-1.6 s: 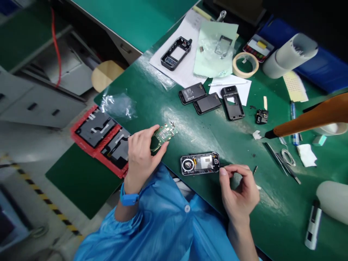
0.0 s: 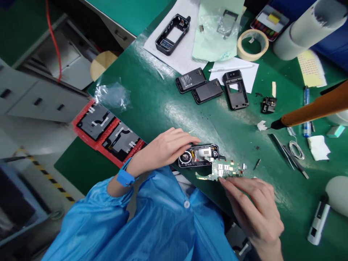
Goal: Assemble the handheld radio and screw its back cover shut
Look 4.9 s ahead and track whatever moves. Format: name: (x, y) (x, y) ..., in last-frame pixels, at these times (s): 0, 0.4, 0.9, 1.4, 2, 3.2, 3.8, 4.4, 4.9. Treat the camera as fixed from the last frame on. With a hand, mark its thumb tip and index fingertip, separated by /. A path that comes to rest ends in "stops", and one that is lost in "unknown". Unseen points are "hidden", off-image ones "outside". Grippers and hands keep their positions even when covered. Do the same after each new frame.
green circuit board: (225, 170) (224, 168) (220, 166) (218, 164) (221, 165) (207, 163) (208, 165) (205, 163) (203, 160)
left hand: (189, 144)/(199, 143) (190, 144)/(198, 144) (190, 146)/(201, 145) (186, 148)/(196, 147) (193, 160)/(196, 155) (193, 160)/(195, 159) (192, 160)/(194, 159) (190, 159)/(192, 159) (188, 159)/(192, 159)
right hand: (230, 187)/(218, 182) (228, 182)/(218, 179) (224, 183)/(215, 178) (224, 182)/(212, 174) (227, 185)/(215, 176) (211, 180)/(203, 172) (212, 181)/(204, 173) (209, 180)/(201, 173) (209, 178)/(198, 171)

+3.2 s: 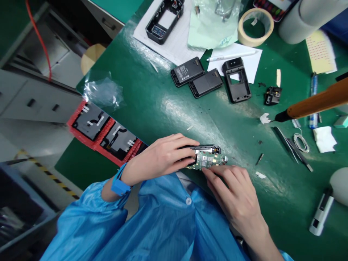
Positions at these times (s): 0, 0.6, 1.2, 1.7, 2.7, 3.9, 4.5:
green circuit board: (208, 160) (209, 162) (206, 161) (204, 157) (202, 156) stops
left hand: (193, 158)/(195, 157) (192, 158)/(194, 157) (189, 157)/(192, 157) (187, 157)/(192, 157) (187, 154)/(194, 148) (184, 144)/(188, 143) (183, 144)/(188, 145)
right hand: (212, 179)/(203, 170) (213, 180)/(205, 172) (210, 178)/(202, 171) (210, 177)/(199, 170) (207, 176)/(198, 167) stops

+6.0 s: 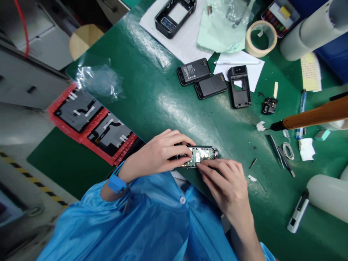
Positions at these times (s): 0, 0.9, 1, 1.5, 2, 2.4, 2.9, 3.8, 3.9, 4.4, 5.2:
black radio housing with speaker: (197, 157) (197, 156) (197, 156) (197, 155) (196, 155) (196, 155) (196, 155) (200, 155) (200, 154) (201, 154) (201, 163)
green circuit board: (200, 156) (201, 155) (201, 155) (201, 154) (200, 155) (200, 155) (200, 154) (205, 153) (206, 153) (206, 153) (205, 164)
left hand: (189, 155)/(189, 157) (187, 164)/(197, 149) (187, 164)/(196, 149) (187, 162)/(194, 147) (188, 163)/(194, 143) (190, 165)/(194, 148) (190, 165)/(194, 145) (198, 162)/(202, 153) (199, 161)/(202, 152) (201, 160)/(205, 151) (204, 172)/(207, 156)
right hand: (204, 171)/(198, 167) (202, 168)/(194, 160) (202, 168)/(194, 160) (201, 172)/(194, 161) (199, 173)/(194, 160) (199, 173)/(193, 159) (198, 174)/(196, 163) (198, 176)/(195, 165) (198, 176)/(194, 165) (197, 176)/(195, 165) (215, 167)/(215, 153)

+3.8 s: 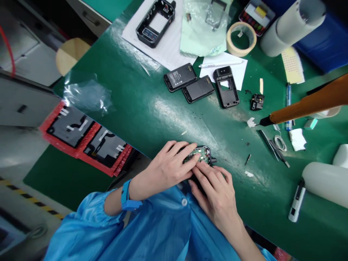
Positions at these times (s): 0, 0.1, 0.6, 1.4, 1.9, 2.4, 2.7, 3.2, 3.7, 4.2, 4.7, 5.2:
black radio housing with speaker: (195, 157) (195, 157) (195, 157) (195, 166) (194, 172) (194, 173) (196, 175) (195, 174) (194, 176) (195, 175) (196, 174) (193, 175)
green circuit board: (199, 155) (200, 155) (200, 154) (199, 166) (198, 171) (198, 172) (198, 174) (198, 172) (197, 173) (198, 174) (199, 173) (197, 171)
left hand: (193, 164)/(196, 154) (194, 164)/(197, 154) (196, 162)/(199, 153) (199, 174)/(201, 158) (196, 181)/(200, 164) (196, 183)/(201, 165) (199, 185)/(202, 168) (199, 179)/(207, 160) (203, 177)/(210, 161) (204, 173)/(213, 161) (202, 175)/(213, 159) (203, 180)/(210, 163)
right hand: (194, 178)/(191, 168) (194, 178)/(190, 168) (193, 179)/(190, 168) (210, 168)/(208, 154) (203, 172)/(202, 165) (204, 173)/(202, 167) (202, 173)/(201, 170) (203, 174)/(202, 171) (203, 173)/(203, 169) (207, 172)/(205, 169) (207, 172)/(205, 169) (203, 174)/(203, 170)

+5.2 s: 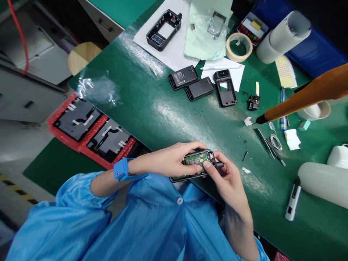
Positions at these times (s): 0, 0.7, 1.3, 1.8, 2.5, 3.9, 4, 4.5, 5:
black radio housing with speaker: (193, 165) (197, 167) (197, 167) (201, 162) (204, 155) (200, 147) stops
green circuit board: (196, 162) (201, 163) (202, 164) (204, 162) (210, 155) (205, 147) stops
left hand: (202, 170)/(209, 156) (209, 171)/(216, 150) (205, 171)/(217, 152) (204, 166)/(212, 148) (204, 162)/(210, 157) (207, 149)/(206, 147) (207, 147)/(207, 142) (205, 146)/(205, 146) (204, 145)/(204, 146)
right hand: (202, 160)/(202, 162) (208, 174)/(222, 155) (210, 178)/(219, 157) (210, 158)/(220, 145) (236, 150)/(246, 139) unknown

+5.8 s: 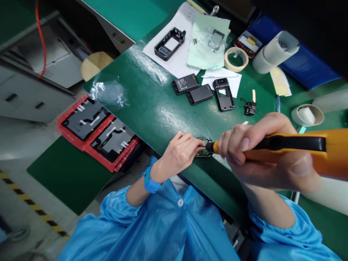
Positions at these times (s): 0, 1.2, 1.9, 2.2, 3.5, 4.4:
orange electric screwdriver: hidden (243, 166) (221, 160) (216, 162) (222, 160) (244, 147)
left hand: (203, 146)/(202, 147) (197, 151)/(200, 152) (199, 151)/(200, 151) (197, 150)/(201, 152) (197, 152)/(202, 151) (201, 152)/(203, 146)

